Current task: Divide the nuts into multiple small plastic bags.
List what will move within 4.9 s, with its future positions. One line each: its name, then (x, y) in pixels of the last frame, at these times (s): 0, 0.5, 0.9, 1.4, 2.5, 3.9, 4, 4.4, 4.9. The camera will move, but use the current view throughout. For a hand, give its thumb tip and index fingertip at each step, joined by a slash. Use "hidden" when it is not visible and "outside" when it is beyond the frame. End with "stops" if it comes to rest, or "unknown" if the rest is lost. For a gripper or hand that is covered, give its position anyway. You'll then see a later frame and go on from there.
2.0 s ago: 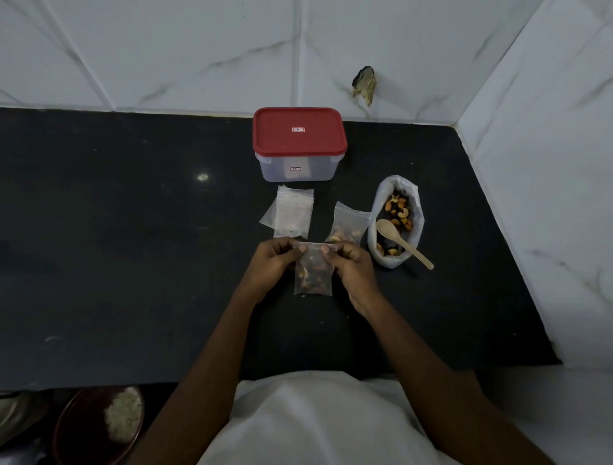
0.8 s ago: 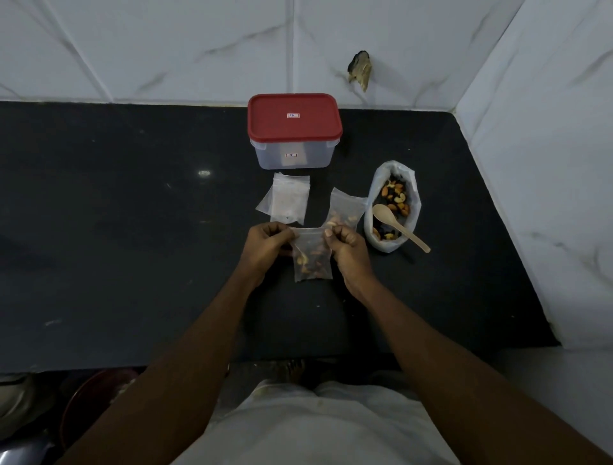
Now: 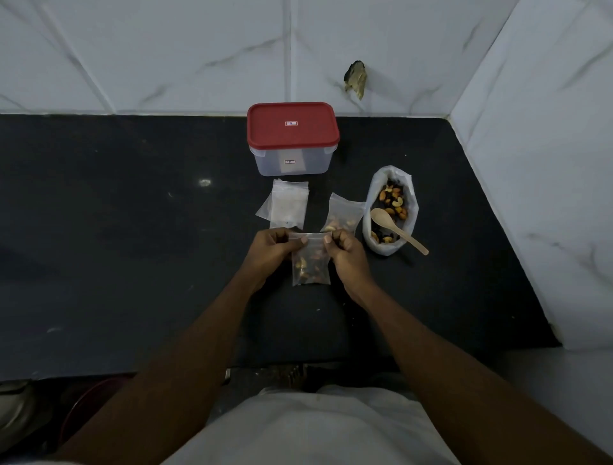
small clear zip bag: (289, 204) (289, 204) (289, 204) (289, 204) (291, 205) (309, 219) (309, 219) (311, 217) (317, 222)
left hand: (304, 242)/(304, 239) (295, 236)/(299, 237) (303, 242)/(304, 242) (299, 240)/(298, 240) (290, 207)/(284, 208) (297, 217)/(294, 202) (295, 214)/(290, 201) (297, 213)/(287, 207) (300, 241)/(308, 208)
right hand: (326, 237)/(319, 240) (321, 239)/(317, 238) (317, 243)/(315, 242) (320, 243)/(322, 243) (344, 223)/(341, 217) (337, 217)/(340, 212) (340, 220)/(340, 215) (333, 206)/(332, 202) (343, 213)/(339, 208)

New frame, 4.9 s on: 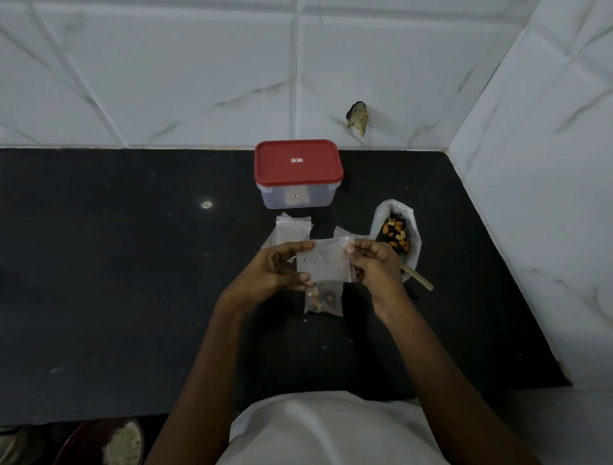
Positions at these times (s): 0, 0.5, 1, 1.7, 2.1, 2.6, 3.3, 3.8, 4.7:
small clear zip bag: (324, 260) (319, 258) (316, 258) (316, 261) (314, 259) (314, 250) (318, 261) (332, 261) (353, 263)
small wooden spoon: (408, 269) (408, 269) (408, 269) (408, 269) (408, 269) (408, 269) (408, 269) (415, 262) (424, 251)
left hand: (307, 280)/(314, 246) (301, 259)/(305, 246) (299, 263)/(300, 243) (303, 266)/(305, 244) (320, 289)/(318, 232) (310, 258)/(304, 231) (332, 276)/(328, 242) (338, 274)/(336, 246) (356, 279)/(358, 248)
right hand: (348, 250)/(344, 244) (344, 247)/(336, 245) (344, 257)/(344, 247) (341, 270)/(329, 256) (334, 268)/(325, 256) (330, 267)/(322, 257) (326, 262)/(324, 266) (367, 246)/(370, 248) (437, 257)/(435, 256)

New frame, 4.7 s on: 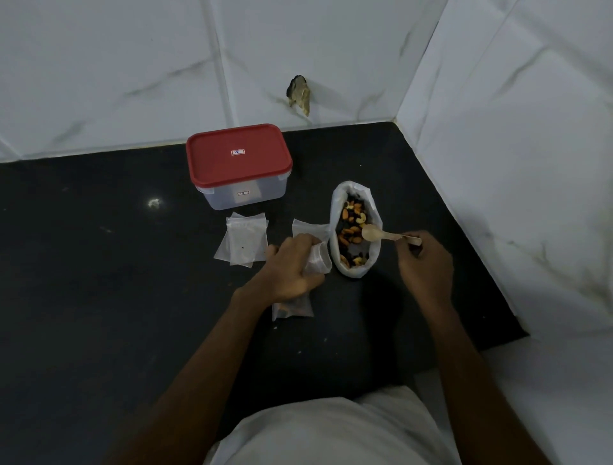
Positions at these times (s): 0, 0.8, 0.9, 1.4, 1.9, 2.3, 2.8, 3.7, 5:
small clear zip bag: (317, 259) (327, 255) (328, 254) (328, 253) (329, 255) (328, 251) (328, 245) (326, 249) (336, 242)
small wooden spoon: (387, 236) (379, 237) (375, 236) (373, 237) (373, 238) (378, 241) (369, 247) (344, 257) (384, 225)
left hand: (322, 276)/(320, 241) (336, 269)/(337, 235) (336, 268)/(338, 236) (337, 267)/(338, 237) (337, 270)/(338, 239) (338, 265)/(335, 233) (342, 262)/(336, 225) (342, 269)/(332, 233) (347, 256)/(337, 223)
right hand: (400, 238)/(398, 238) (393, 233)/(394, 239) (390, 234)/(390, 240) (386, 239)/(381, 245) (384, 241)/(379, 246) (393, 245)/(387, 250) (386, 247)/(380, 252) (352, 263)/(344, 250) (395, 219)/(395, 227)

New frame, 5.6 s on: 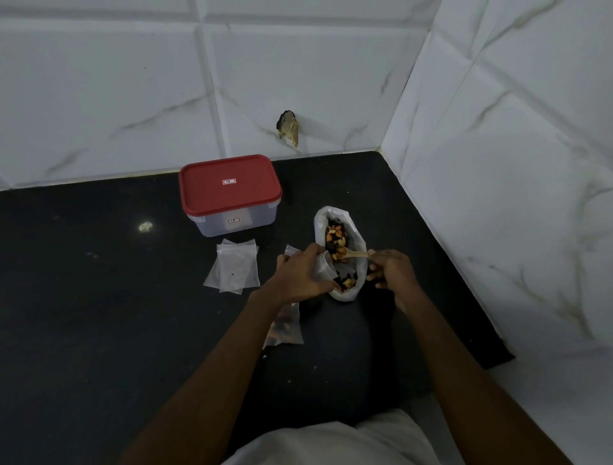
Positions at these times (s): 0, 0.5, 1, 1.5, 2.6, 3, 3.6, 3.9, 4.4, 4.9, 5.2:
small clear zip bag of nuts: (285, 325) (285, 325) (285, 325) (285, 325) (285, 325) (285, 325) (285, 325) (285, 325) (285, 325) (285, 325) (272, 340)
small clear zip bag: (324, 268) (321, 269) (322, 270) (320, 269) (308, 266) (308, 265) (308, 264) (306, 270) (297, 273) (265, 311) (234, 327)
small wooden spoon: (357, 254) (358, 260) (363, 260) (353, 263) (345, 255) (331, 258) (353, 253) (352, 270) stops
left hand: (334, 283)/(326, 248) (331, 284)/(323, 249) (333, 285)/(323, 247) (332, 285)/(323, 251) (324, 276)/(309, 249) (325, 273)/(310, 247) (325, 273)/(305, 244) (324, 276)/(303, 245) (317, 289)/(285, 244) (259, 291)/(265, 288) (227, 307)/(233, 304)
right hand: (370, 252)/(367, 258) (372, 259)/(369, 266) (382, 263)/(378, 270) (375, 260)/(370, 269) (368, 262)/(362, 266) (358, 276)/(350, 263) (373, 268)/(369, 265) (363, 277)/(364, 274) (309, 264)/(307, 261) (279, 278)/(276, 285) (243, 299)/(242, 301)

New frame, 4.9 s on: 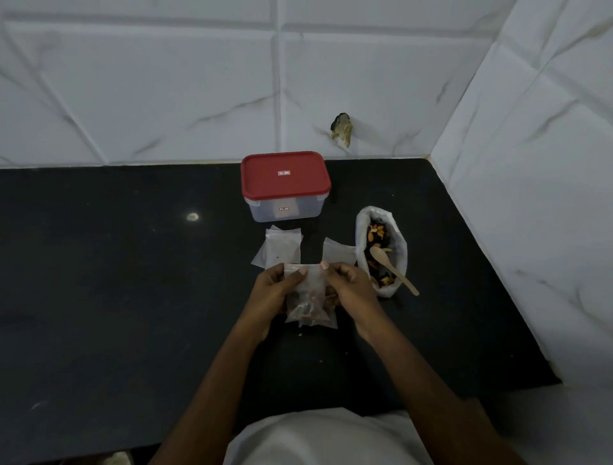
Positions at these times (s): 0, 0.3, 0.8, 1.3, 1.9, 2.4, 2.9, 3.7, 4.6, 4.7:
small clear zip bag of nuts: (324, 314) (309, 318) (360, 305) (362, 312) stops
small clear zip bag: (306, 291) (275, 303) (296, 313) (293, 313) (295, 313) (299, 309) stops
left hand: (303, 272)/(307, 270) (272, 282)/(277, 282) (298, 290)/(298, 291) (294, 288)/(294, 291) (295, 288)/(295, 290) (294, 289)/(293, 289) (289, 291)/(292, 290) (282, 289)/(285, 289) (289, 290)/(295, 289) (289, 289)/(294, 288)
right hand: (322, 262)/(317, 270) (286, 278)/(285, 280) (309, 283)/(309, 291) (301, 284)/(301, 291) (302, 284)/(302, 289) (308, 282)/(307, 288) (313, 283)/(311, 288) (311, 285)/(311, 286) (322, 284)/(316, 286) (325, 284)/(318, 285)

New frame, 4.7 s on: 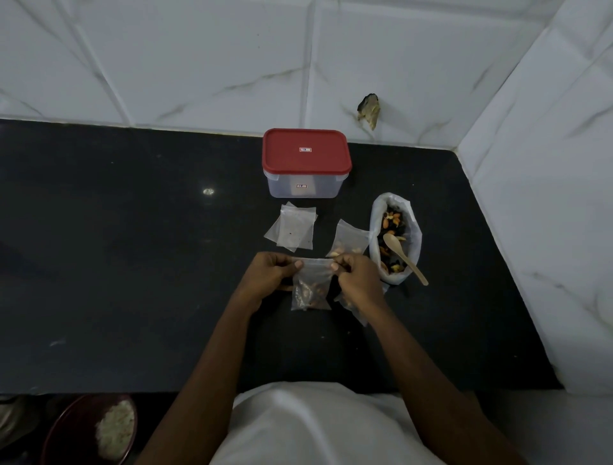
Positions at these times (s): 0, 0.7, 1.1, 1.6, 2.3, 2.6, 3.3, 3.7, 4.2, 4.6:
small clear zip bag of nuts: (352, 303) (344, 292) stops
small clear zip bag: (296, 227) (296, 227) (296, 227) (302, 226) (325, 257) (348, 260) (383, 253) (396, 264) (395, 263) (393, 258)
left hand: (299, 264)/(304, 264) (289, 267)/(288, 264) (290, 231)/(280, 229) (293, 222)/(288, 222) (320, 249)/(324, 240) (336, 247)/(338, 236) (363, 250)/(358, 232) (376, 260)/(369, 242) (372, 264)/(360, 242) (377, 263)/(356, 235)
right hand: (335, 264)/(328, 264) (340, 293)/(330, 269) (339, 266)/(335, 255) (344, 246)/(339, 242) (349, 251)/(350, 244) (373, 258)/(368, 252) (396, 264)/(395, 254) (409, 265)/(404, 265) (422, 258)/(403, 261) (407, 263)/(404, 261)

